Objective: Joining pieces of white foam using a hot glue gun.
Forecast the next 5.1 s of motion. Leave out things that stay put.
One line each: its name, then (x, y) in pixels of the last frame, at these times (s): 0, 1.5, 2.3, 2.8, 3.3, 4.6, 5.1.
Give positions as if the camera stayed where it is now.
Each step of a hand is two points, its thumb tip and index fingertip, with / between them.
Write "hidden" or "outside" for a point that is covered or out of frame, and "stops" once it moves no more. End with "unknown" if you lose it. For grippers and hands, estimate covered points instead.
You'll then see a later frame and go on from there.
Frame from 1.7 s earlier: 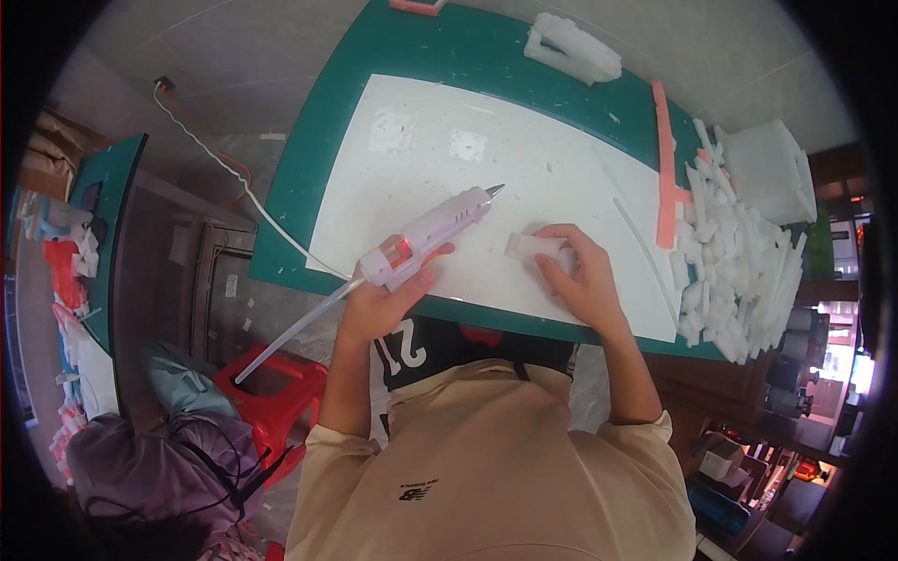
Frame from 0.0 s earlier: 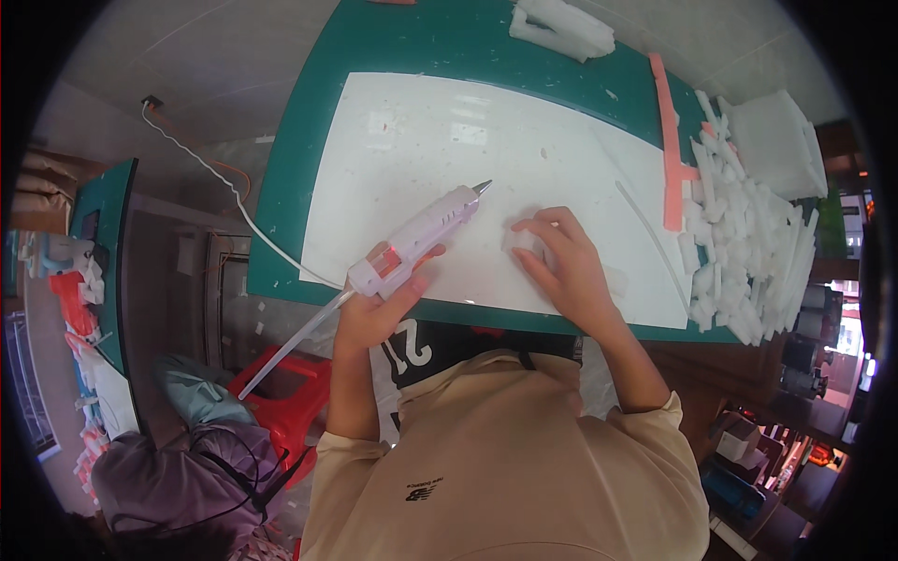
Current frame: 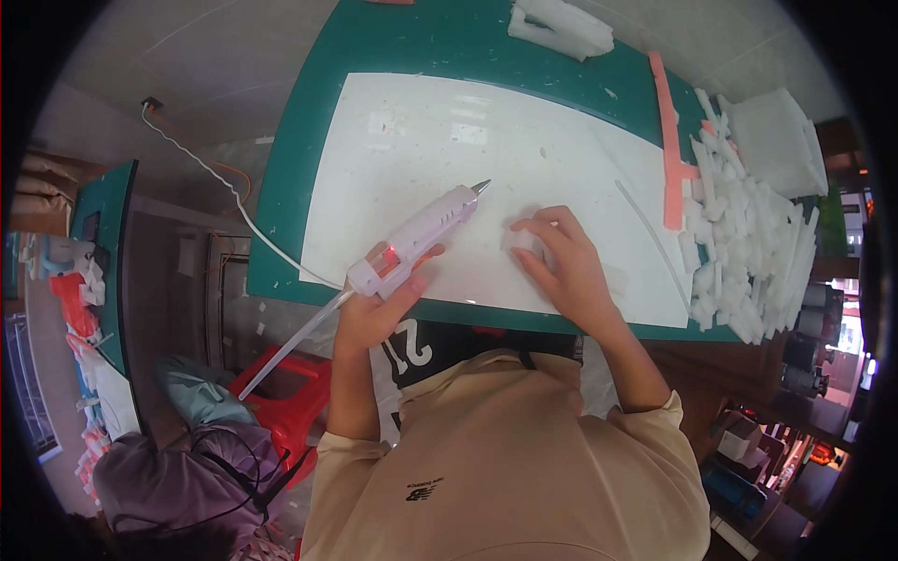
hot glue gun: (417, 241) (405, 229) (404, 228) (401, 227) (399, 225) (395, 219) (388, 214)
small white foam block: (523, 241) (563, 238) (568, 238) (573, 237) (577, 235) (662, 256) (677, 196)
long white foam strip: hidden hidden hidden hidden hidden (632, 287) (590, 225)
left hand: (418, 282)/(424, 244) (408, 277)/(404, 232) (408, 273)/(409, 239) (407, 274)/(401, 232) (405, 273)/(401, 231) (405, 266)/(404, 235) (400, 259)/(393, 223)
right hand: (524, 253)/(521, 230) (517, 252)/(515, 227) (517, 253)/(514, 230) (516, 253)/(514, 225) (516, 257)/(517, 218) (608, 271)/(611, 253) (604, 210)/(600, 224)

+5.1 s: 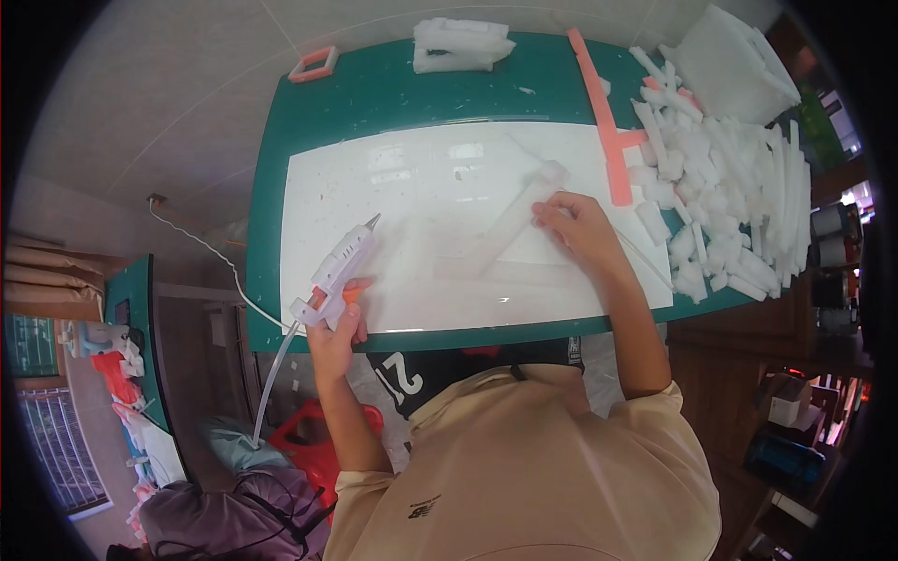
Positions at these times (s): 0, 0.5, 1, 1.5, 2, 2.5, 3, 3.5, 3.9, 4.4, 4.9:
hot glue gun: (338, 269) (334, 269) (332, 270) (333, 270) (332, 269) (330, 269) (334, 265) (361, 296) (441, 285) (448, 281) (450, 281)
small white foam block: (544, 175) (568, 184) (568, 184) (574, 182) (587, 174) (583, 179) (563, 198) (569, 208) (553, 234) (562, 245) (562, 245)
left hand: (354, 305)/(346, 276) (351, 303)/(344, 278) (351, 305)/(344, 279) (352, 303)/(346, 277) (350, 303)/(342, 277) (348, 304)/(341, 278) (351, 299)/(344, 279) (369, 331)/(365, 298) (429, 318)/(433, 301) (436, 312)/(435, 306) (437, 313)/(434, 307)
right hand: (537, 210)/(542, 225) (536, 201)/(538, 220) (572, 219)/(577, 203) (568, 198)/(570, 179) (592, 173)/(583, 175) (585, 175)/(577, 179) (569, 192)/(563, 196) (579, 206)/(563, 210) (561, 226)/(540, 220) (556, 235)/(535, 222) (553, 236)/(533, 225)

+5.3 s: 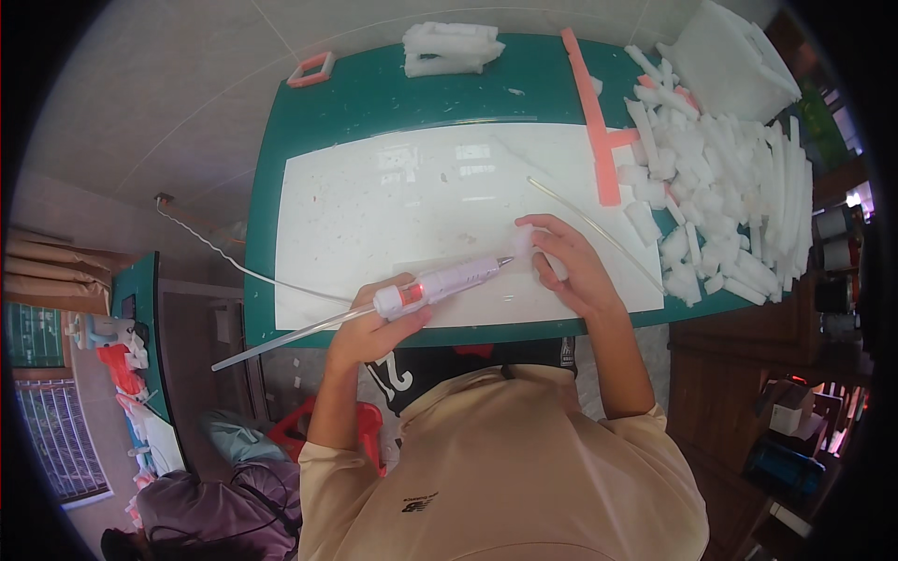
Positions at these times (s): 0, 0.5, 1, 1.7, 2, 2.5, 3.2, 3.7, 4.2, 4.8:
hot glue gun: (438, 285) (426, 280) (401, 264) (403, 261) (390, 253) (403, 255) stops
small white foam block: (523, 244) (537, 238) (566, 229) (555, 238) (536, 220) (507, 204) (494, 209) stops
left hand: (424, 315)/(424, 305) (412, 310)/(414, 289) (395, 288)/(389, 261) (396, 285)/(384, 261) (387, 274)/(371, 259) (392, 279)/(377, 258) stops
right hand: (537, 235)/(518, 224) (550, 234)/(533, 224) (583, 230)/(574, 218) (572, 236)/(563, 223) (552, 219)/(548, 206) (512, 210)/(515, 191) (498, 219)/(502, 203) stops

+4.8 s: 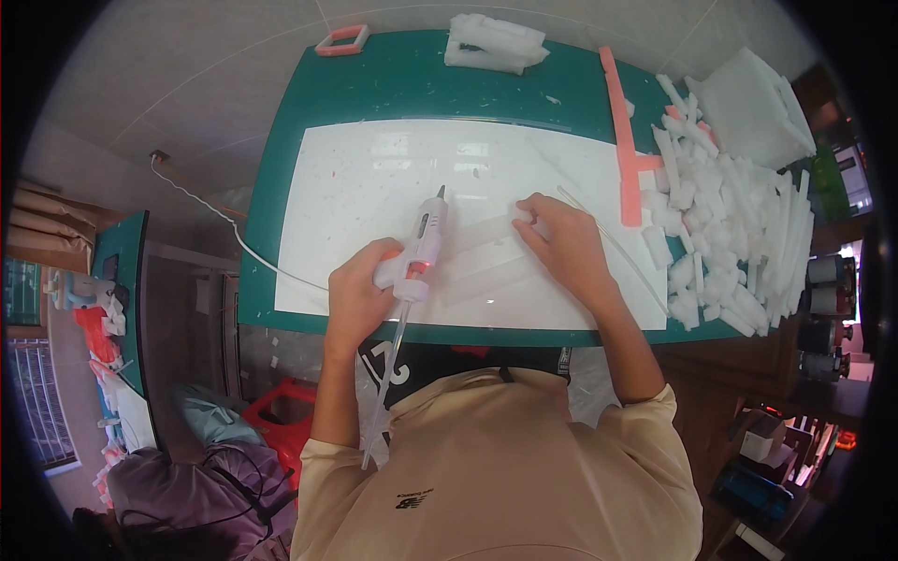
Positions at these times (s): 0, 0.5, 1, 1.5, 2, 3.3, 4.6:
small white foam block: (521, 212) (519, 213) (519, 213) (519, 214) (519, 214) (528, 219) (503, 190)
left hand: (410, 271)/(395, 245) (412, 275)/(395, 249) (410, 277)/(395, 248) (393, 282)/(394, 249) (398, 279)/(394, 248) (394, 283)/(395, 250) (394, 250)/(378, 232)
right hand: (523, 225)/(527, 211) (522, 226)/(525, 210) (521, 226)/(524, 212) (521, 227)/(525, 212) (522, 226)/(525, 212) (536, 244)/(542, 195) (485, 211)/(500, 187)

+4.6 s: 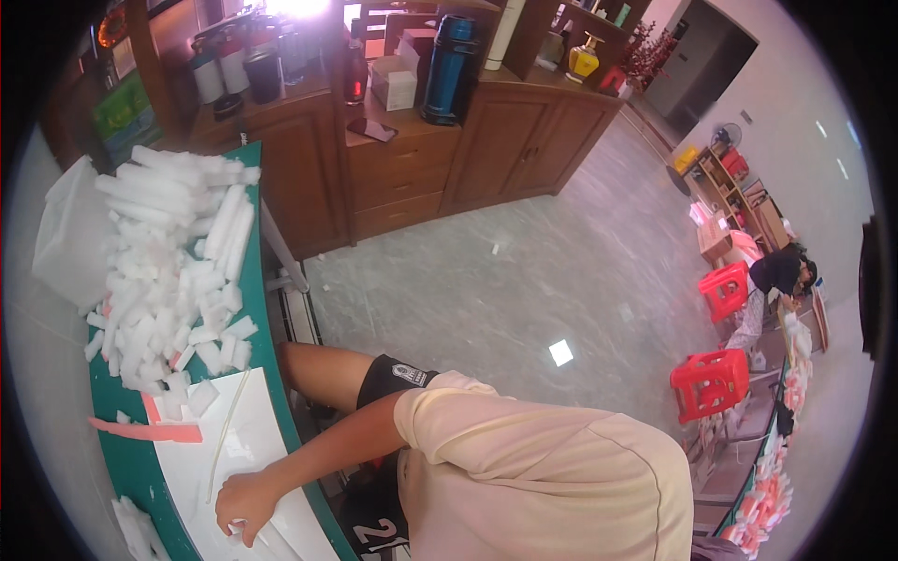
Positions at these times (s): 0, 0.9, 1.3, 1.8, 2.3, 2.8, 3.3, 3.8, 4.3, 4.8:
right hand: (257, 545)/(235, 532) (263, 543)/(247, 540) (266, 541)/(252, 539) (264, 539)/(252, 536) (262, 538)/(252, 535) (262, 533)/(249, 529) (256, 530)/(244, 526) (257, 529)/(245, 525) (263, 521)/(225, 528) (238, 493)/(207, 485)

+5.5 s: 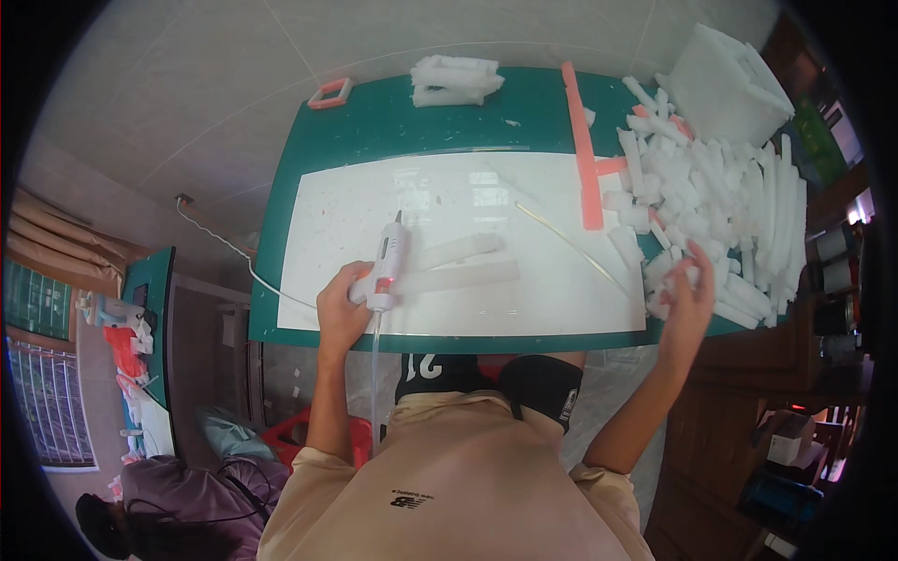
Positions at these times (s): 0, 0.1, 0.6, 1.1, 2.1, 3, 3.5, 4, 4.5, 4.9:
hot glue gun: (389, 264) (390, 264) (377, 258) (376, 274) (337, 285) (335, 295) (386, 320) stops
long white foam strip: (457, 276) (457, 276) (457, 276) (457, 276) (426, 297) (440, 299) hidden hidden hidden hidden
small white foam block: hidden hidden (709, 312) (639, 295) (473, 261) (518, 274) (496, 283) (472, 293) stops
left hand: (380, 284)/(367, 265) (381, 284)/(368, 265) (374, 276)/(361, 260) (370, 294)/(354, 269) (331, 301)/(321, 279) (346, 322)/(343, 299) (388, 349)/(395, 322) (386, 351)/(392, 335) (386, 350)/(387, 343) (388, 350)/(387, 342)
right hand: (682, 271)/(693, 245) (726, 284)/(736, 266) (718, 299)/(723, 284) (489, 308)/(485, 281) (465, 265)/(478, 268) (505, 283)/(508, 252) (505, 292)/(495, 268) (478, 301)/(469, 279) (481, 301)/(473, 280) (484, 301)/(476, 278)

